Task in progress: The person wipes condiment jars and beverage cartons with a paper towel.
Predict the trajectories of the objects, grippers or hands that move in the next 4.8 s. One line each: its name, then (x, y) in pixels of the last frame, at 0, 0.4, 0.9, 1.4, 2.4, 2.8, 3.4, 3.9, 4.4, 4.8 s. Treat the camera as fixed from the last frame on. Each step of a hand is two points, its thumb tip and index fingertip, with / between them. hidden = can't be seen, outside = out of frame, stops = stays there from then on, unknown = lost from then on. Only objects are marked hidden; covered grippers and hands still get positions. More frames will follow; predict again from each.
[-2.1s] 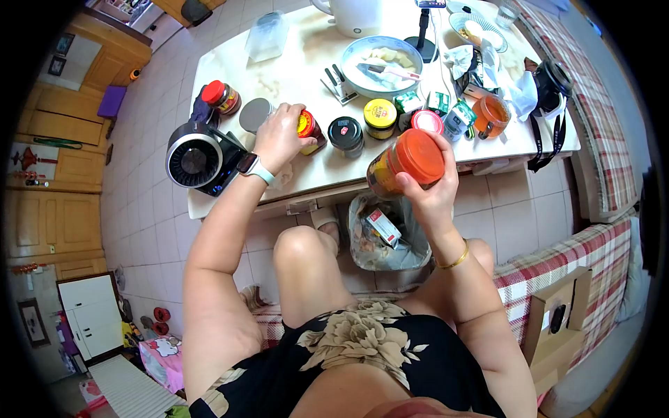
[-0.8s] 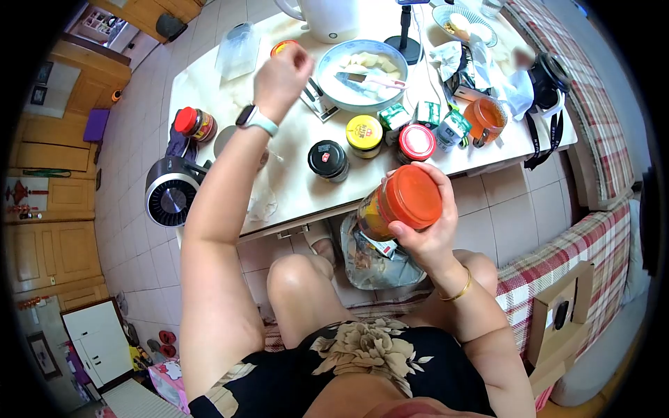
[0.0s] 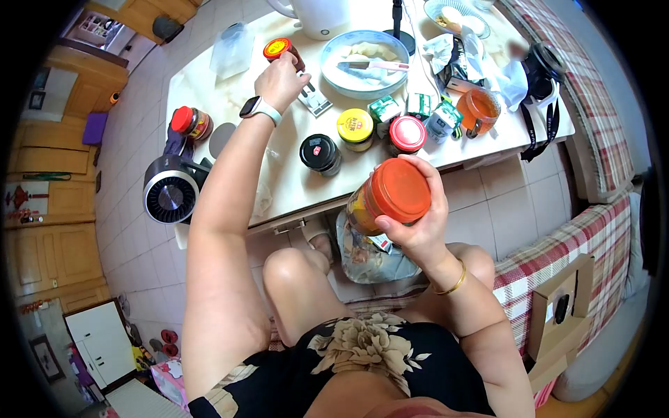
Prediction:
orange-lidded plastic jar: (390, 195) (384, 198) (375, 212) (374, 214) (372, 218) (322, 180) (282, 95) (287, 91) stops
crumpled white paper towel: (263, 193) (263, 193) (245, 217) (273, 218) (283, 162) (266, 203) (237, 135) (264, 189) (249, 265) (338, 314)
left hand: (311, 78)/(297, 66) (316, 73)/(314, 63) (268, 214)/(265, 203) (276, 208)/(278, 205) (291, 163)/(297, 150) (279, 193)/(280, 186) (277, 131)/(271, 119) (285, 187)/(289, 179) (264, 233)/(281, 210) (314, 269)/(317, 263)
right hand: (375, 220)/(406, 159) (369, 221)/(400, 160) (360, 239)/(389, 174) unknown

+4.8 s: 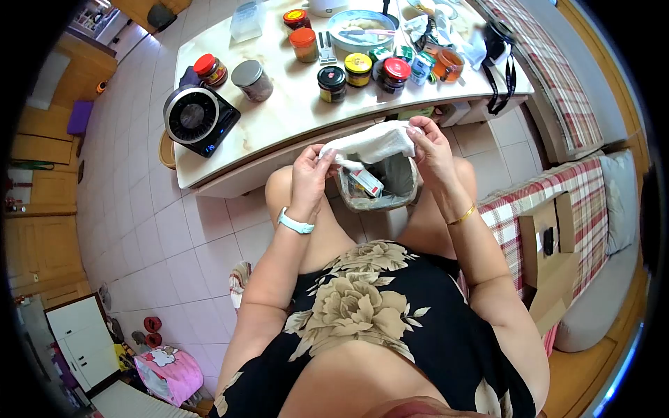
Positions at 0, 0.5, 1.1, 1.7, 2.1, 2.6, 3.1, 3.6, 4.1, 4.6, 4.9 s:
red-lidded chili sauce jar with red label: (210, 70) (210, 70) (218, 71) (217, 70) (225, 31) (338, 93) (373, 154) (373, 151) (364, 188) (385, 191) (383, 183)
crumpled white paper towel: (371, 142) (377, 172) (367, 157) (368, 159) (363, 146) (369, 119) (395, 150) (408, 149) (386, 186) (392, 167) (381, 143)
left hand: (334, 149)/(335, 149) (370, 175)/(382, 174) (220, 52)/(192, 54) (222, 58)/(204, 60) (221, 24)/(205, 19) (360, 108)/(343, 73) (385, 163)/(375, 121) (404, 194)/(368, 143) (396, 213)/(370, 163) (400, 219)/(373, 166) (383, 212)/(391, 175)
right hand: (412, 129)/(411, 122) (382, 180)/(381, 163) (366, 161)/(365, 156) (365, 162)/(364, 156) (372, 142)/(369, 130) (375, 134)/(372, 103) (387, 140)/(371, 136) (399, 140)/(386, 134) (392, 176)/(383, 150) (407, 138)/(381, 149) (410, 126)/(380, 129)

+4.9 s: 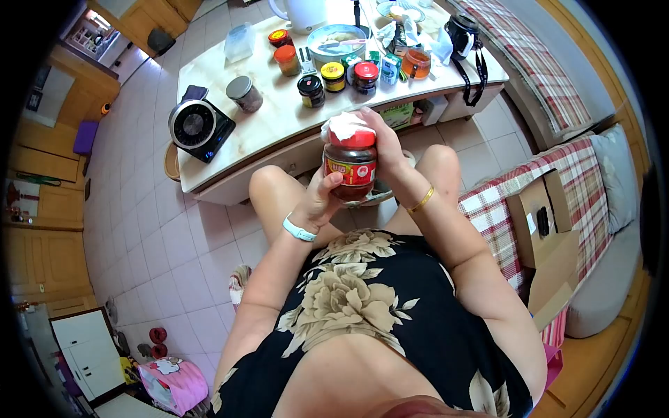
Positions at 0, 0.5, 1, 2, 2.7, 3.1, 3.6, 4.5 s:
red-lidded chili sauce jar with red label: (350, 161) (316, 123) (343, 134) (331, 139) (387, 186) (386, 193) (366, 175) (349, 182)
crumpled white paper towel: (344, 126) (337, 137) (354, 136) (388, 136) hidden hidden (386, 141) (353, 168)
left hand: (343, 176)/(356, 153) (323, 138)/(322, 119) (370, 159)/(322, 124) (355, 155)/(300, 127) (380, 205)/(396, 163) (373, 203)/(396, 173) (366, 194)/(362, 151) (361, 196)/(345, 159)
right hand: (366, 109)/(342, 116) (348, 167)/(352, 134) (363, 126)/(345, 128) (380, 139)/(371, 121) (372, 143)/(348, 145) (372, 146)/(350, 149) (383, 147)/(377, 138) (355, 186)/(349, 161)

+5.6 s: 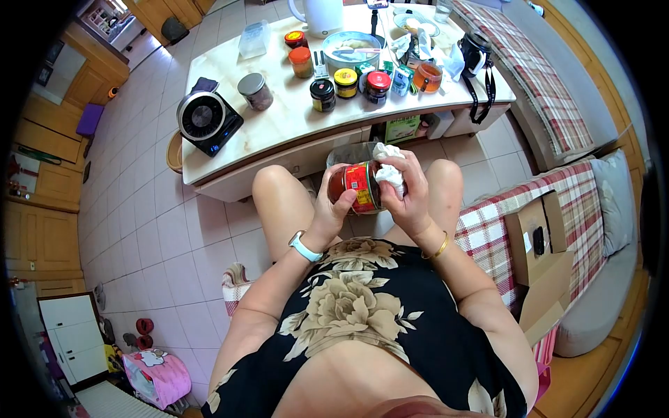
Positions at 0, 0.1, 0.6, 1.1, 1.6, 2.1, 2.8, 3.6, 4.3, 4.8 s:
red-lidded chili sauce jar with red label: (360, 188) (360, 188) (365, 192) (361, 185) (365, 195) (349, 175) (230, 140) (245, 138) (273, 115) (280, 111)
crumpled white paper towel: (389, 168) (389, 167) (384, 160) (395, 136) (357, 159) (371, 148) (305, 122) (334, 124) (285, 75) (289, 90)
left hand: (353, 188)/(351, 167) (360, 196)/(346, 165) (370, 216)/(351, 169) (360, 202)/(338, 156) (366, 216)/(331, 150) (356, 200)/(334, 153) (254, 145)/(233, 139) (264, 146)/(244, 135) (290, 127)/(263, 113) (285, 136)/(259, 118)
right hand: (383, 183)/(385, 159) (385, 180)/(385, 159) (386, 167)/(376, 167) (395, 141)/(387, 125) (361, 154)/(348, 166) (369, 150)/(353, 153) (299, 145)/(301, 120) (335, 132)/(327, 122) (287, 71)/(283, 69) (359, 133)/(349, 116)

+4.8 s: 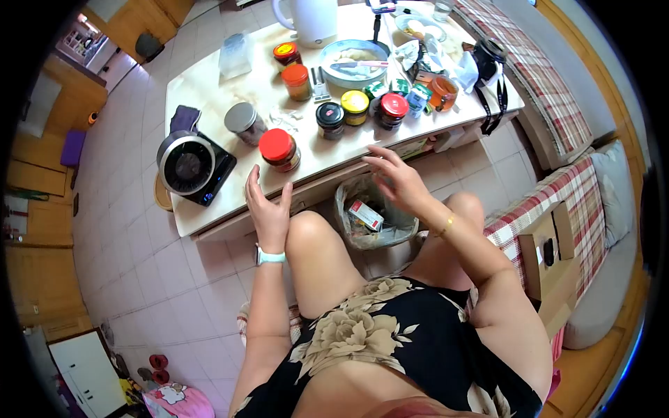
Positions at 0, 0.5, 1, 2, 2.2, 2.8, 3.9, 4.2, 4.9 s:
large white paper towel: hidden hidden (462, 97) (474, 49) (456, 72) (382, 153) (409, 158) (398, 160) (409, 92)
left hand: (292, 187)/(257, 168) (408, 179)/(404, 176) (400, 175)/(403, 155) (401, 177)/(401, 161) (407, 162)/(393, 135) (367, 146)/(368, 144) (378, 149)/(373, 139) (377, 154)/(373, 134) (390, 149)/(383, 132)
right hand: (381, 180)/(369, 161) (456, 136)/(456, 121) (460, 107)/(465, 99) (491, 46)/(483, 48) (469, 62)/(465, 62) (395, 144)/(388, 145) (417, 141)/(396, 135) (403, 143)/(383, 140) (414, 102)/(415, 81)

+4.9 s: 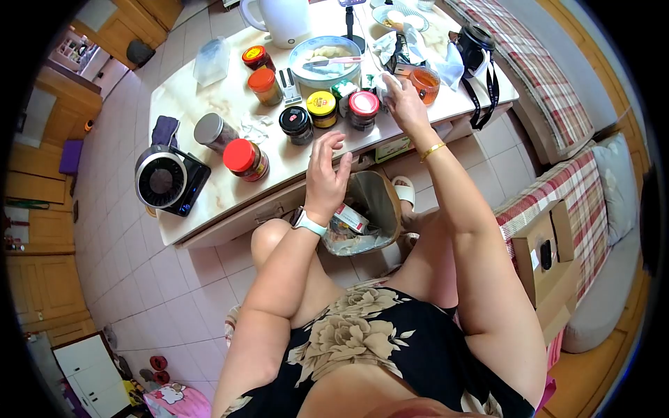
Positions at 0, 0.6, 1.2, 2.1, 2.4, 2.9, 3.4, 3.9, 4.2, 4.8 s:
large white paper towel: (380, 89) (402, 96) (373, 104) (368, 105) (360, 113) (386, 106) (342, 106) (337, 107) (331, 110) (345, 132)
green and white milk carton: (386, 100) (377, 108) (361, 118) (372, 140) (370, 145) (364, 139) (335, 128) (326, 123) (320, 119) (309, 113)
left hand: (351, 155)/(343, 136) (323, 132)/(348, 131) (361, 131)/(357, 117) (378, 151)/(363, 122) (377, 155)/(354, 129) (344, 133)/(359, 127) (309, 129)/(336, 118) (309, 129)/(335, 112) (296, 127)/(331, 113) (286, 119)/(314, 105)
right hand: (388, 98)/(386, 76) (411, 95)/(403, 87) (377, 115)/(373, 104) (386, 112)/(378, 103) (382, 108)/(370, 104) (413, 104)/(389, 92) (333, 159)/(329, 137) (335, 147)/(328, 127) (325, 158)/(318, 132) (362, 134)/(352, 121)

